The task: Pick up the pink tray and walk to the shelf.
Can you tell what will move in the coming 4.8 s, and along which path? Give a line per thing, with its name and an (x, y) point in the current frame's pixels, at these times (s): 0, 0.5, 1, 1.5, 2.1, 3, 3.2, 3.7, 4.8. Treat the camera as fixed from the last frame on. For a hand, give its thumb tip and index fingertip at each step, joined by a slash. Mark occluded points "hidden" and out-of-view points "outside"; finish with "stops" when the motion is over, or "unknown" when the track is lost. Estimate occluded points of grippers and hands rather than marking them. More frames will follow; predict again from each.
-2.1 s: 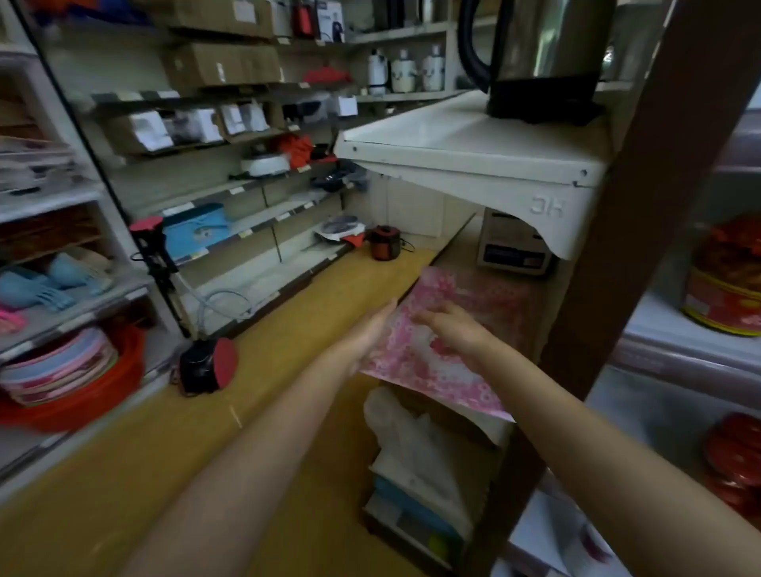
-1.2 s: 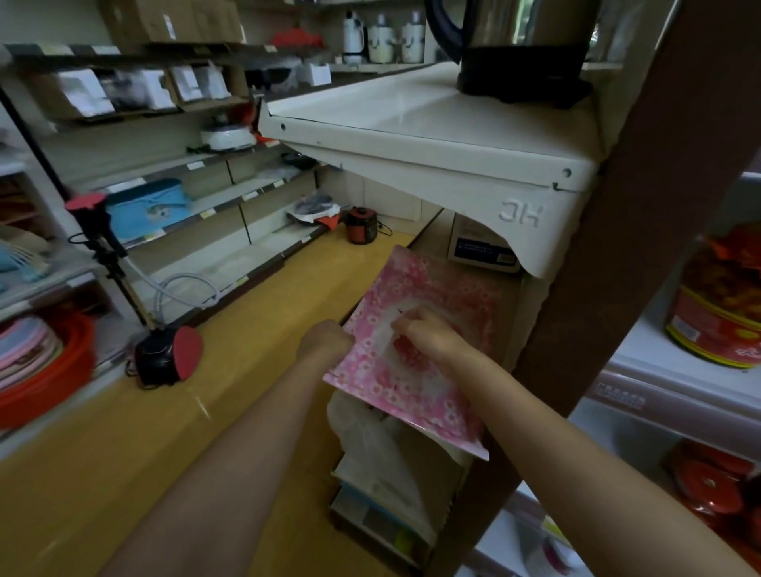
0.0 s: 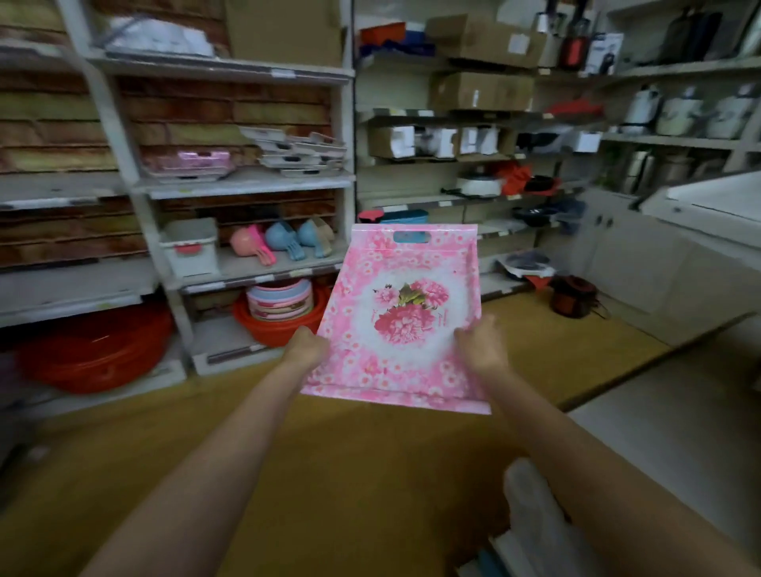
pink floral tray: (404, 315) (246, 292) (208, 268) (230, 223) (204, 206) (215, 177) (221, 174) (208, 171) (210, 156)
left hand: (324, 343)/(321, 348) (178, 309)/(179, 323) (144, 286)/(125, 293) (181, 242)/(177, 249) (154, 221)/(152, 226) (179, 187)/(178, 194) (185, 186)/(185, 190) (172, 181)/(173, 185) (184, 163)/(185, 168)
right hand: (461, 330)/(478, 322) (320, 305)/(317, 308) (274, 281)/(270, 282) (281, 232)/(273, 236) (251, 214)/(246, 219) (255, 190)/(251, 191) (258, 185)/(253, 186) (240, 183)/(238, 186) (237, 164)/(241, 166)

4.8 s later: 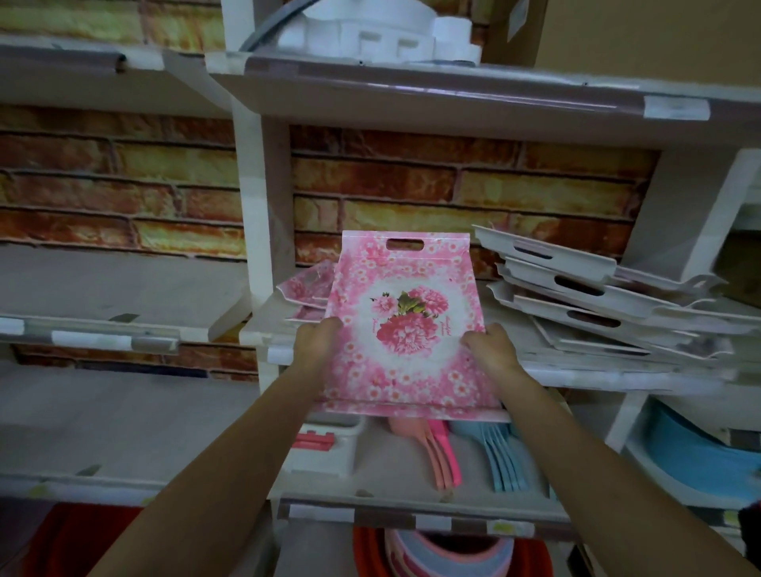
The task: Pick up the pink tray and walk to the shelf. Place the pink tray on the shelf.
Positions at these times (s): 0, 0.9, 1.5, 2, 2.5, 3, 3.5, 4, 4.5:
pink floral tray: (408, 325) (363, 282) (367, 272) stops
pink floral tray: (594, 264) (594, 264) (594, 264) (594, 264) (594, 264) (594, 264) (594, 264) (600, 273) (581, 276)
left hand: (338, 322)/(338, 329) (306, 279)/(306, 282) (322, 261)/(322, 270) (327, 269)/(327, 272) (330, 264)/(329, 271) (361, 268)/(344, 272) (463, 239)/(456, 242) (578, 246)/(571, 251) (584, 255)/(576, 259)
right hand: (466, 337)/(470, 334) (409, 295)/(412, 290) (411, 283)/(416, 283) (408, 280)/(406, 283) (401, 286)/(404, 290) (402, 276)/(406, 280) (478, 236)/(484, 235) (619, 233)/(609, 239) (623, 276)/(622, 277)

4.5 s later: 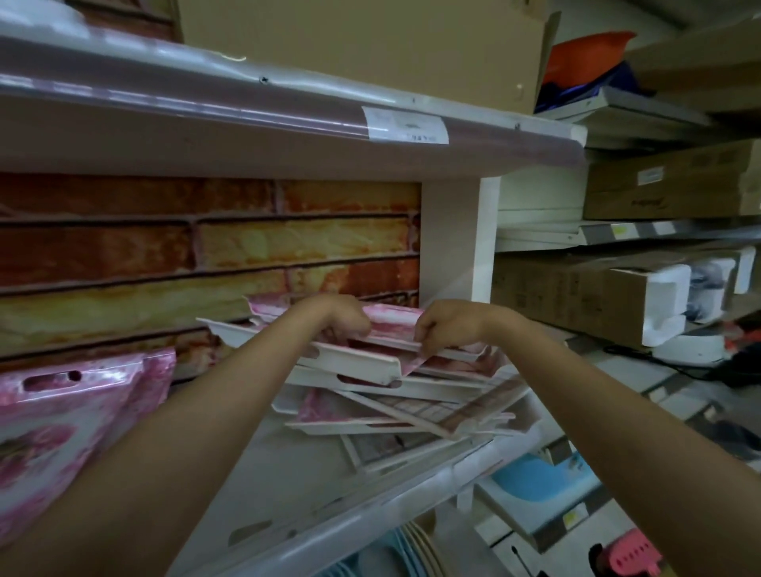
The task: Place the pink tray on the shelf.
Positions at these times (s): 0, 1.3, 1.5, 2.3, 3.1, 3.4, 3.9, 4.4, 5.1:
pink floral tray: (386, 324) (351, 311) (310, 302) (9, 404) hidden hidden hidden hidden outside
left hand: (366, 330)/(361, 335) (265, 280)/(248, 276) (214, 273)/(200, 270) outside unknown
right hand: (416, 356)/(417, 353) (406, 336)/(419, 324) (394, 322)/(403, 325) (161, 397)/(179, 361) outside outside outside outside outside

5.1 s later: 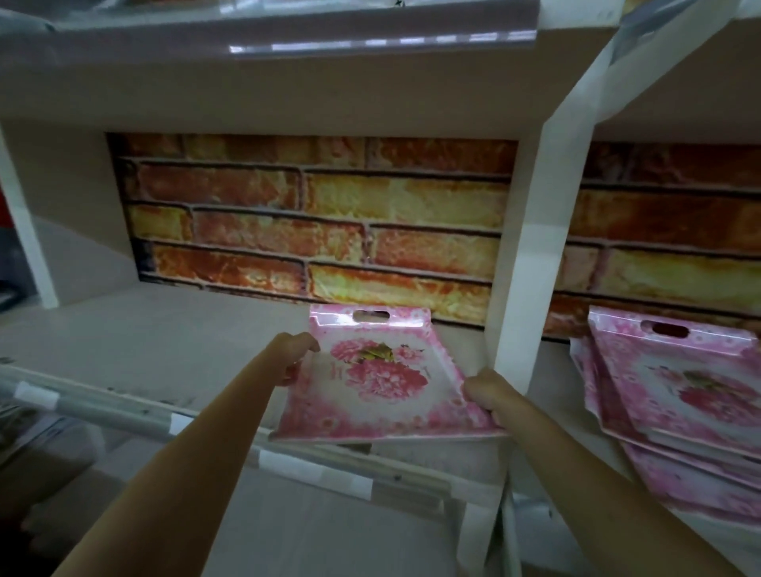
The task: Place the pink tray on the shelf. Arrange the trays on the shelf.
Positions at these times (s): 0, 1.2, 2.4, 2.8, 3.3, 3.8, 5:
pink floral tray: (380, 375) (348, 373) (517, 430) stops
left hand: (316, 349)/(306, 355) (353, 337)/(351, 341) outside outside outside outside unknown
right hand: (467, 391)/(465, 394) (441, 390)/(437, 401) outside outside outside outside unknown

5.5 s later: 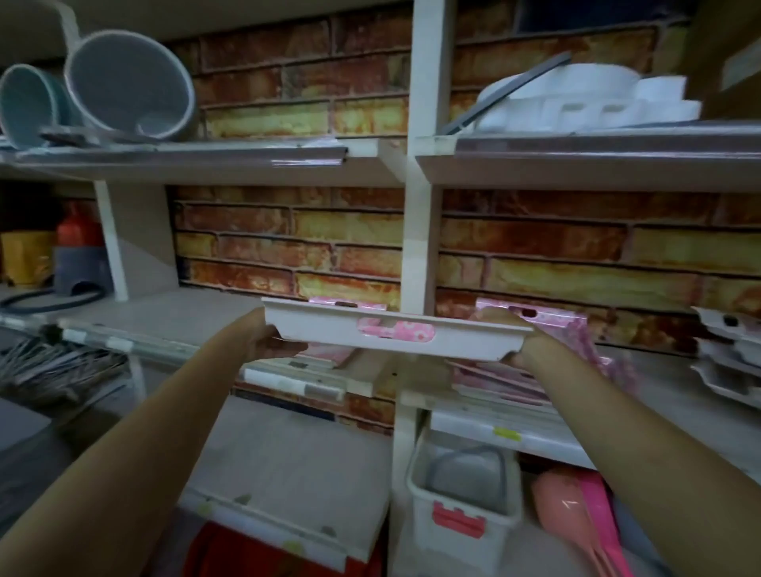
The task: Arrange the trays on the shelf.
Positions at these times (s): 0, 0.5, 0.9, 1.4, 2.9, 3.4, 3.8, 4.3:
pink floral tray: hidden (315, 324) (311, 309) (312, 314) (306, 327) (323, 327) (323, 327) hidden

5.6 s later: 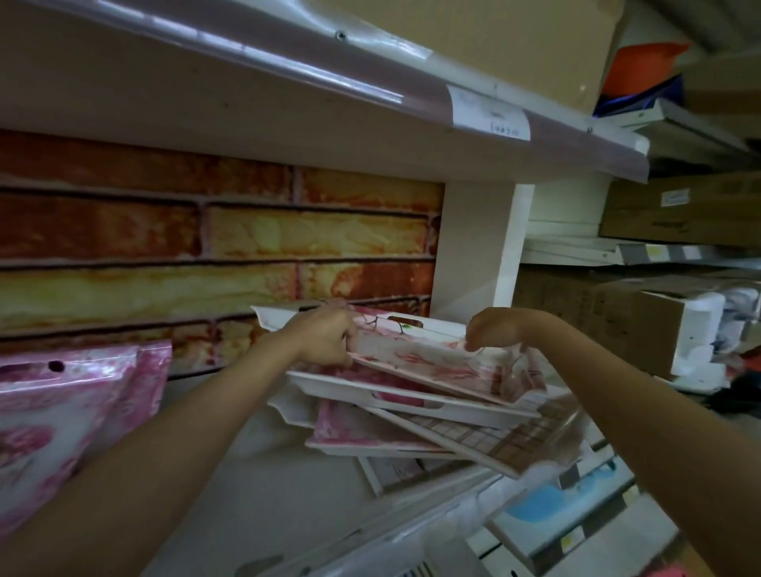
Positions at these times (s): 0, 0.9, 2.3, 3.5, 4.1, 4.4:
white tray with pink blossoms: (416, 355) (408, 351) (362, 345) hidden hidden hidden
left hand: (354, 358)/(357, 351) (310, 325)/(288, 316) (250, 341)/(252, 324) unknown
right hand: (463, 345)/(473, 346) (514, 360)/(516, 369) (470, 365)/(479, 360) unknown

